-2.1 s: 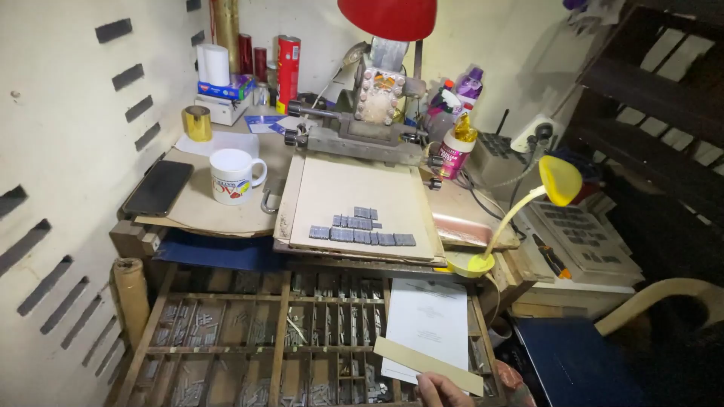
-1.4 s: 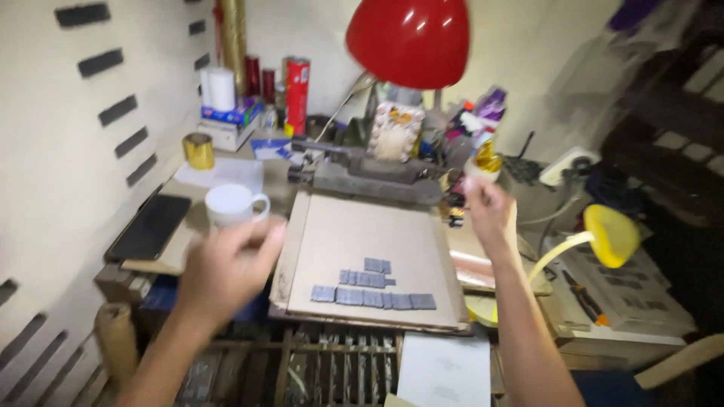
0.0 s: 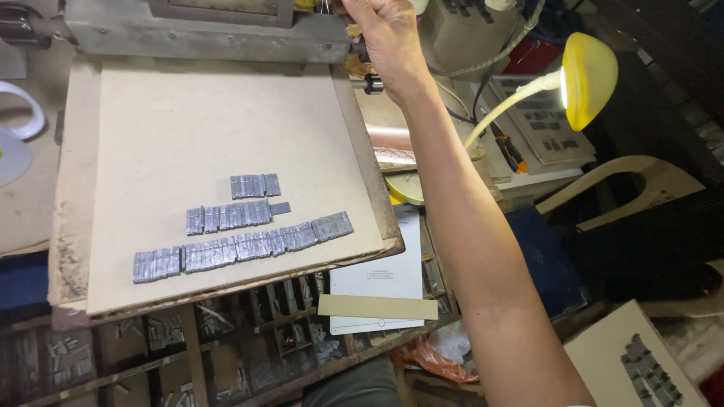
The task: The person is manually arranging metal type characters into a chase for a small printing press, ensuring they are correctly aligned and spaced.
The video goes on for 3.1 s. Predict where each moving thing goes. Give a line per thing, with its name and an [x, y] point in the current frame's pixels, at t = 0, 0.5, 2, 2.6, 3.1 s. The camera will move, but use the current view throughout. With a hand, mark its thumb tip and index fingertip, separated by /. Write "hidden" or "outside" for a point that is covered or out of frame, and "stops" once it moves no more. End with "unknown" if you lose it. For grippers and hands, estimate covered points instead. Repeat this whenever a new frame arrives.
metal type holder with black knobs: [209, 35] [201, 25] [225, 45] outside hidden
right hand: outside/[385, 23] outside/[384, 5] outside outside [453, 120]/[448, 129]

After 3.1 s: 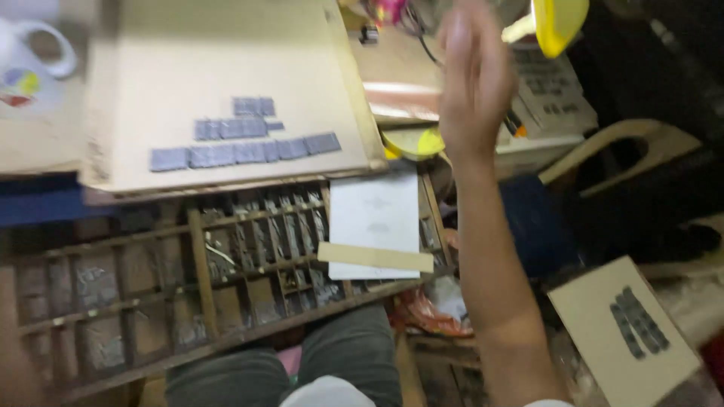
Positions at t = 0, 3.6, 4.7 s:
left hand: [36, 54]/[43, 63] [376, 285]/[377, 267] [414, 296]/[423, 289]
right hand: [432, 62]/[428, 71] [424, 285]/[419, 276] [433, 295]/[428, 282]

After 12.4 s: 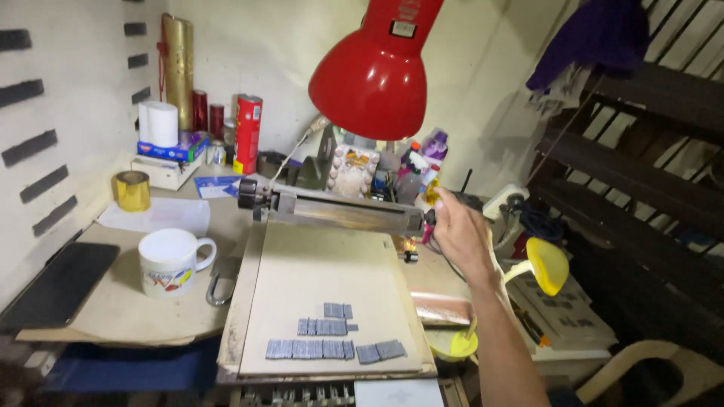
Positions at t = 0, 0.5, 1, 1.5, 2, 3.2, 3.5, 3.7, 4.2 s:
line of metal type: [381, 352] [381, 352] [372, 356] [387, 354] [390, 357] [380, 356] [381, 371] [382, 377] [392, 372]
right hand: [434, 209]/[425, 192] [398, 291]/[388, 280] [355, 375]/[350, 355] [378, 362]/[372, 337] [422, 373]/[419, 338] [395, 364]/[381, 346] [393, 392]/[388, 362] [399, 393]/[394, 370] [404, 380]/[399, 365]

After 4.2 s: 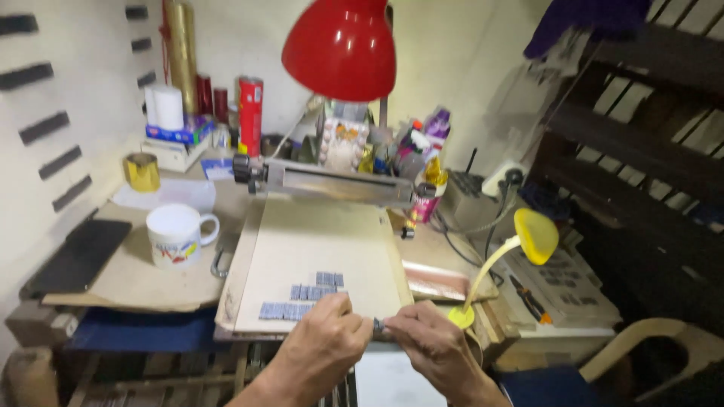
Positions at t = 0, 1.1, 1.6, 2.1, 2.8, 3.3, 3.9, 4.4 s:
line of metal type: [378, 326] [376, 196] [379, 196] [371, 199] stops
line of metal type: [327, 313] [327, 313] [327, 313] [327, 313] [324, 311] [325, 312] [342, 316] [343, 326]
left hand: [347, 328]/[351, 342] [363, 200]/[358, 202] [352, 211]/[344, 205] [347, 211]/[342, 204] [240, 335]/[245, 297] [250, 336]/[257, 301] [317, 345]/[335, 328] [333, 337]/[333, 349]
right hand: [389, 333]/[384, 319] [393, 203]/[383, 193] [408, 206]/[399, 190] [385, 196]/[374, 185] [317, 327]/[316, 301] [310, 320]/[314, 312] [340, 326]/[335, 316] [355, 341]/[351, 329]

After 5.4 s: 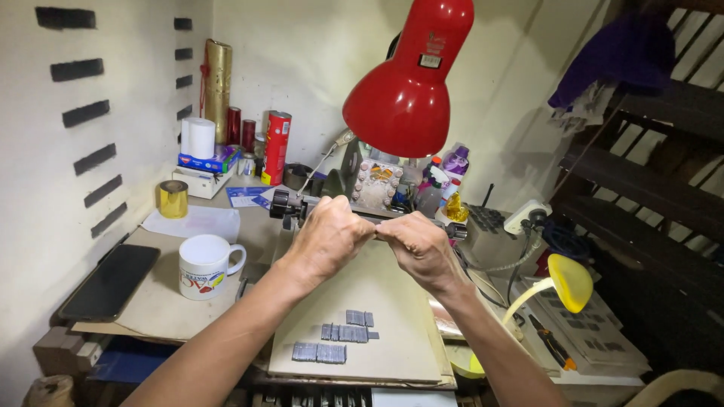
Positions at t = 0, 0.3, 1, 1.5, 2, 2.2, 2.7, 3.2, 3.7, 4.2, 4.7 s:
line of metal type: [331, 354] [331, 354] [331, 354] [328, 351] [327, 352] [327, 352] [352, 360] [356, 372] [356, 253] [355, 230] [349, 227]
left hand: [364, 231]/[358, 241] [363, 236]/[367, 226] [347, 240]/[354, 231] [279, 370]/[293, 327] [282, 376]/[293, 336] [282, 376]/[293, 336] [331, 386]/[347, 360] [348, 378]/[343, 389] [338, 252]/[342, 265] [346, 229]/[343, 235] [325, 232]/[330, 233]
right hand: [386, 231]/[374, 234] [392, 233]/[385, 219] [405, 264]/[393, 255] [337, 366]/[327, 334] [316, 368]/[313, 333] [314, 364]/[310, 331] [348, 369]/[338, 325] [372, 392]/[360, 377] [360, 261]/[351, 247] [363, 230]/[354, 216] [375, 234]/[359, 220]

